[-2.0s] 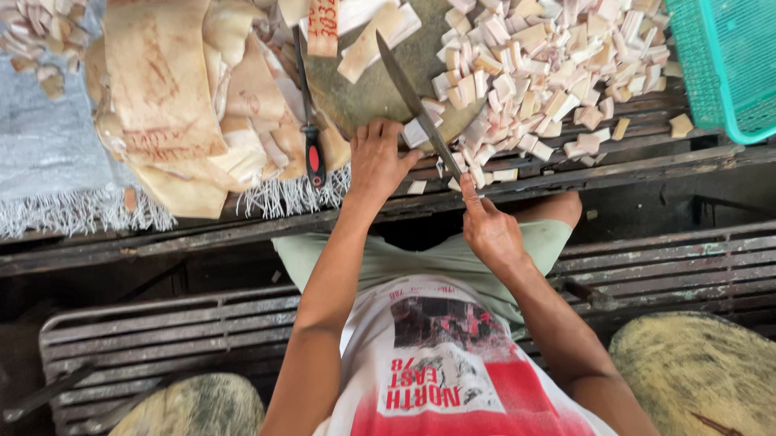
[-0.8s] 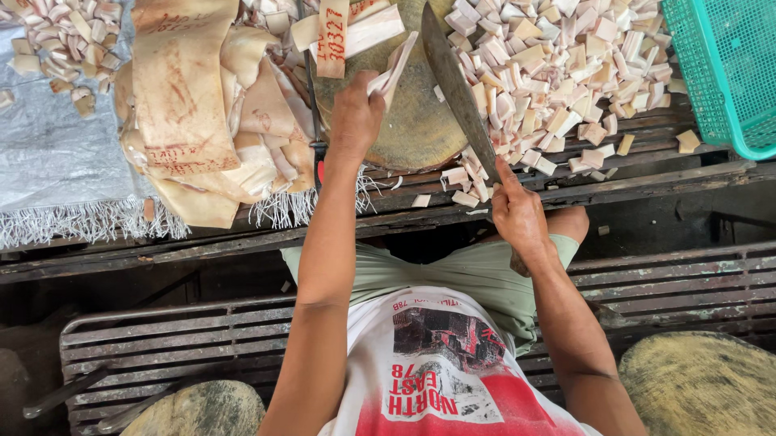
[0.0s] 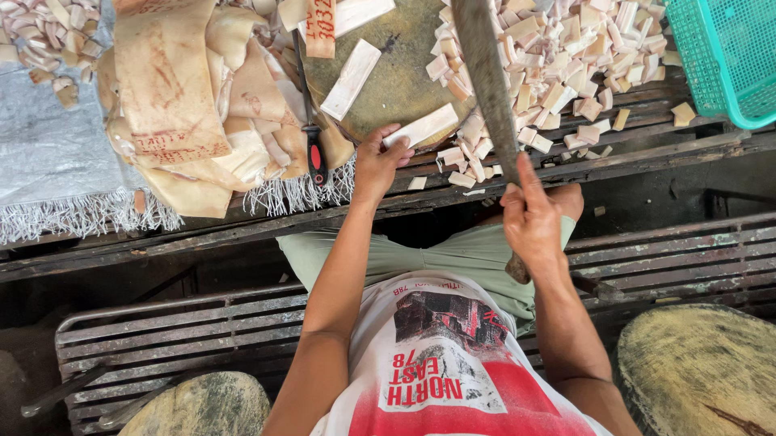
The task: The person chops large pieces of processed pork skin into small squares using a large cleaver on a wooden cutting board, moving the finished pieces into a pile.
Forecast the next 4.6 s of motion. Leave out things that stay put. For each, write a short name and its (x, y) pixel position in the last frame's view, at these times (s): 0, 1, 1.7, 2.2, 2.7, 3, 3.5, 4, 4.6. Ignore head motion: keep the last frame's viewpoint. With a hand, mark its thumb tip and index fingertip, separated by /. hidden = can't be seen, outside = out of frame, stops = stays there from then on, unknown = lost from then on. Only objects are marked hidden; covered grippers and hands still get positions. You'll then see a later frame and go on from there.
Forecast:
large cleaver: (492, 91) (449, 99) (494, 89) (442, 119) (457, 105) (463, 83) (443, 99) (434, 107) (447, 85)
pale pork skin strip: (350, 79) (350, 79) (350, 79) (357, 65) (393, 93) (423, 124) (411, 134) stops
left hand: (405, 137)/(401, 125) (411, 148)/(405, 130) (423, 150)/(398, 130) (360, 105)/(342, 88) (395, 117)/(384, 83) (413, 148)/(412, 120) (394, 162)/(388, 140) (387, 166)/(389, 143) (394, 154)/(398, 145)
right hand: (517, 191)/(524, 154) (490, 194)/(492, 161) (507, 202)/(526, 172) (492, 218)/(492, 181) (497, 187)/(496, 153) (501, 181)/(503, 144) (493, 191)/(492, 154) (485, 192)/(483, 156) (493, 187)/(494, 152)

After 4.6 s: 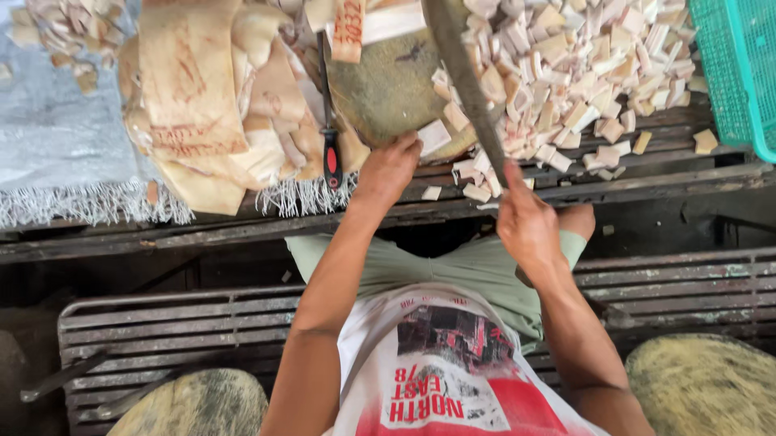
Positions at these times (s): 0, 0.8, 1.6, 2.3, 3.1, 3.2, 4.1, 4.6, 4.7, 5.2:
large cleaver: (469, 92) (429, 120) (496, 35) (509, 87) (477, 93) (519, 91) (465, 95) (464, 103) (501, 96) (462, 95)
pork skin strip stamped 30327: (348, 27) (348, 27) outside (436, 111) (442, 132) (443, 135) (429, 130) (428, 133) (430, 135) (418, 135)
left hand: (410, 158)/(414, 149) (410, 150)/(413, 146) (367, 44)/(327, 10) (415, 124)/(418, 102) (422, 159)/(419, 130) (424, 153)/(421, 125) (421, 162)/(417, 143) (424, 158)/(417, 141) (426, 159)/(417, 141) (395, 135)/(395, 124)
right hand: (509, 198)/(513, 163) (483, 215)/(481, 177) (533, 127)/(536, 92) (516, 183)/(534, 139) (512, 205)/(519, 167) (537, 209)/(551, 174) (506, 200)/(510, 161) (505, 208)/(511, 169) (521, 214)/(538, 182) (507, 213)/(514, 177)

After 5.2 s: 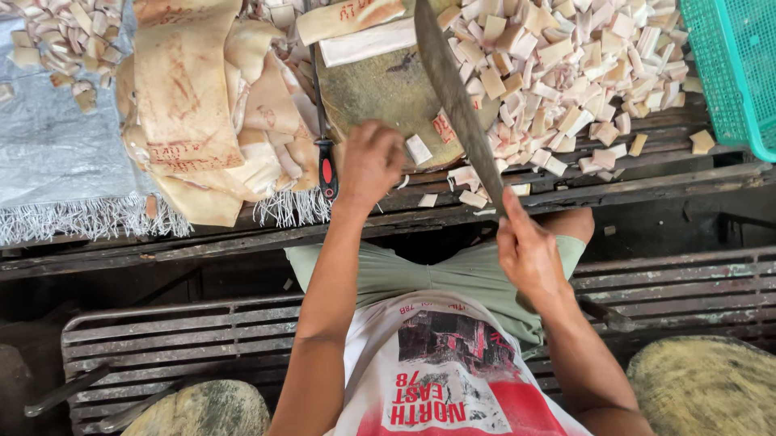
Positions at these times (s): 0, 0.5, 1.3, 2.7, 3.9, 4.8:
large cleaver: (458, 111) (467, 102) (468, 113) (448, 141) (463, 112) (431, 103)
long white pork skin strip: (369, 42) (382, 43) (430, 152) (418, 150) (413, 157) hidden
left hand: (394, 150)/(395, 139) (379, 71)/(369, 31) (411, 182)/(404, 142) (408, 174)/(400, 147) (415, 169)/(401, 146) (369, 101)/(373, 77)
right hand: (505, 225)/(510, 190) (509, 192)/(511, 159) (501, 210)/(508, 174) (485, 218)/(480, 183) (503, 226)/(512, 189) (496, 190)/(491, 157)

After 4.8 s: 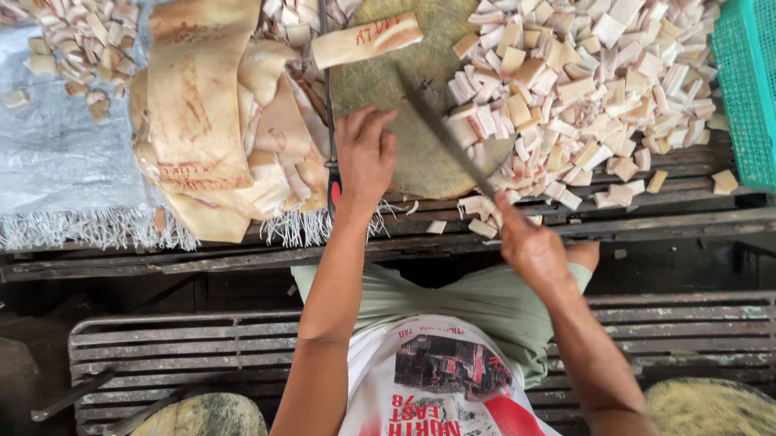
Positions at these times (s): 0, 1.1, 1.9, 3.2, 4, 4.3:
large cleaver: (444, 136) (491, 136) (478, 141) (517, 134) (434, 164) (532, 130)
tan pork skin strip with red lettering: (366, 40) (447, 164) (443, 171) (428, 174) (420, 176) hidden
left hand: (382, 134)/(387, 112) (406, 196)/(430, 170) (415, 195)/(431, 169) (417, 199)/(408, 177) (424, 205)/(414, 188) (478, 194)/(455, 131)
right hand: (506, 224)/(503, 192) (519, 238)/(528, 206) (505, 253)/(511, 217) (532, 254)/(546, 232) (486, 255)/(484, 219) (524, 234)/(543, 202)

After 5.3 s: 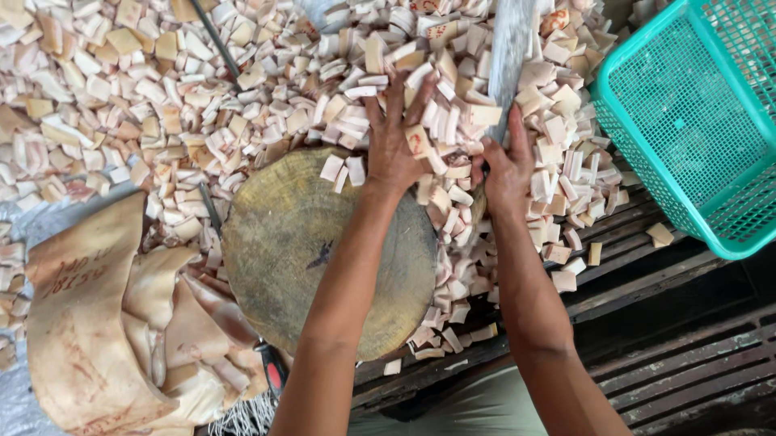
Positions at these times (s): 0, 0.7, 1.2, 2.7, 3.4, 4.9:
large cleaver: (507, 61) (532, 80) (483, 144) (453, 45) (462, 136) (490, 132)
pile of chopped pork skin squares: (479, 115) (487, 142) (522, 207) (490, 95) (493, 171) (493, 171)
left hand: (452, 154)/(428, 80) (486, 164)/(463, 119) (498, 206)/(485, 182) (463, 113)/(448, 91) (471, 180)/(459, 153) (450, 251)/(436, 233)
right hand: (487, 141)/(515, 105) (527, 111)/(556, 62) (534, 199)/(531, 166) (458, 133)/(467, 75) (456, 307)/(484, 265) (473, 203)/(485, 188)

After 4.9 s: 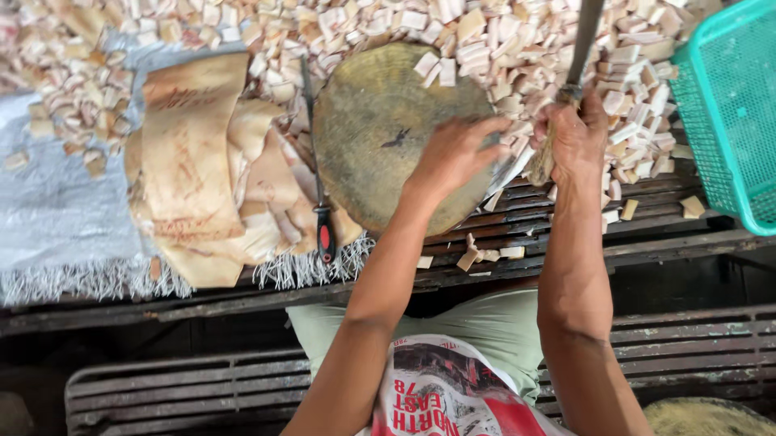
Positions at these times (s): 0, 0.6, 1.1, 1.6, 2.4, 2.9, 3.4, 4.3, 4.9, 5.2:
large cleaver: (586, 34) (452, 108) (434, 130) (453, 142) (309, 236) (662, 166) (613, 144) (641, 142) (403, 194) (297, 240)
honing steel with red and black handle: (318, 179) (306, 175) (297, 186) (400, 211) (424, 212) (510, 243) (485, 225) (509, 218) (438, 179) (471, 196)
left hand: (509, 150)/(502, 130) (325, 219)/(306, 216) (303, 248)/(295, 250) (355, 292)/(350, 289) (369, 315)/(366, 312) (411, 321)/(409, 305) (394, 310)/(384, 304) (424, 298)/(422, 285) (392, 275)/(388, 273) (401, 300)/(398, 301)
right hand: (546, 106)/(561, 96) (434, 201)/(441, 190) (425, 242)/(424, 234) (442, 264)/(441, 260) (453, 265)/(459, 250) (527, 203)/(530, 208) (504, 224)/(502, 227) (503, 243)/(508, 239) (454, 301)/(455, 289) (452, 270)/(461, 258)

